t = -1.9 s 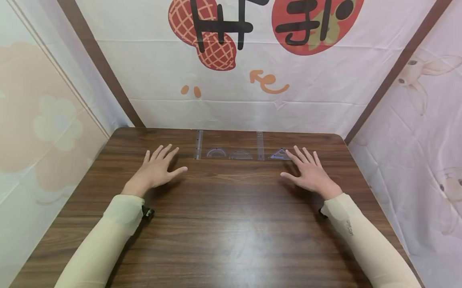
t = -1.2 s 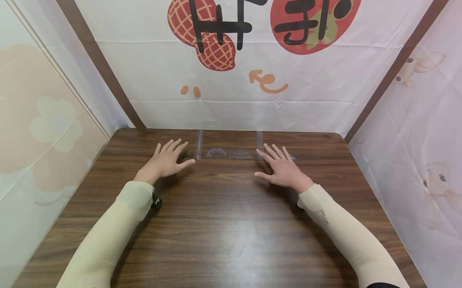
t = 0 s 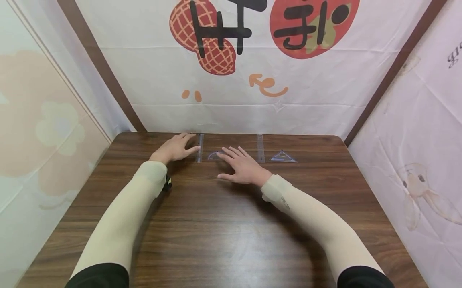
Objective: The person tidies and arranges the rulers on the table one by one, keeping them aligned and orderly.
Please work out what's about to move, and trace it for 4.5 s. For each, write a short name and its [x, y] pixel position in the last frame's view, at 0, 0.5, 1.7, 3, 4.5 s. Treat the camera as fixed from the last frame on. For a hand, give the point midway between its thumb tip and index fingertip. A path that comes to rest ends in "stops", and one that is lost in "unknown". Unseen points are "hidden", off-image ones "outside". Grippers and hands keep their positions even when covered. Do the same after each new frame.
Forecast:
right hand: [208, 164] [199, 163] [190, 164] stops

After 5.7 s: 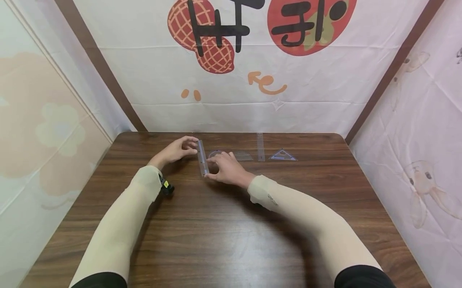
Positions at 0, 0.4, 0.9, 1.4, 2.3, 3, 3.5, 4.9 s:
narrow clear blue-tinted ruler: [203, 158] [204, 164] [205, 173] [206, 182] [202, 192] [199, 198] [199, 199] [201, 203]
left hand: [188, 145] [190, 151] [193, 159] [195, 167] [193, 175] [190, 181] [190, 182] [198, 169]
right hand: [196, 169] [197, 175] [198, 186] [199, 196] [192, 207] [189, 213] [189, 215] [201, 201]

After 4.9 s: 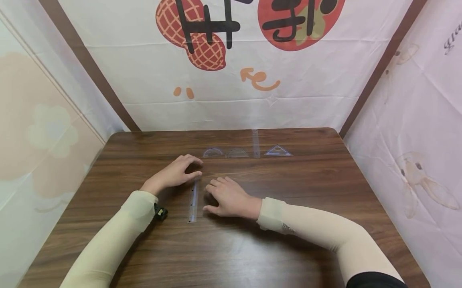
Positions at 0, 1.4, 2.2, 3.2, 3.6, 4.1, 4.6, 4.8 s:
left hand: [192, 168] [229, 145] [238, 141] [244, 138] [247, 136] stops

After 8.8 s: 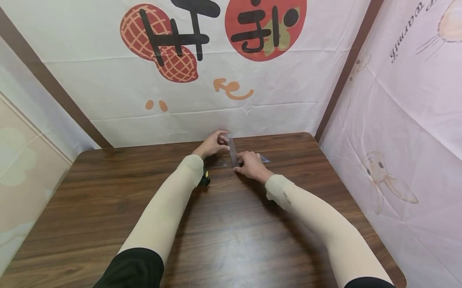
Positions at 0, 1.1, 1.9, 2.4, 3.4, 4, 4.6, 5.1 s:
wide frosted clear ruler: [233, 152] [224, 158] [216, 179] [207, 191] [191, 208] [186, 212] stops
left hand: [220, 140] [210, 147] [203, 165] [193, 177] [178, 194] [175, 198] stops
right hand: [225, 162] [218, 171] [211, 193] [201, 206] [185, 227] [179, 229] stops

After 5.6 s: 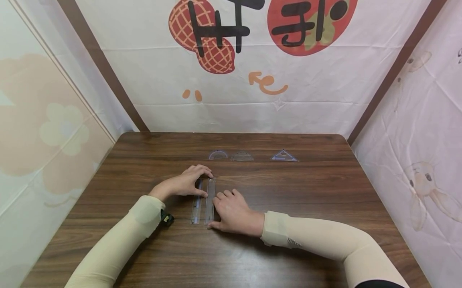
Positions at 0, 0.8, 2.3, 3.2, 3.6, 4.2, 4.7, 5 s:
left hand: [201, 186] [202, 182] [226, 157] [230, 156] stops
right hand: [203, 215] [203, 214] [235, 165] [237, 156] stops

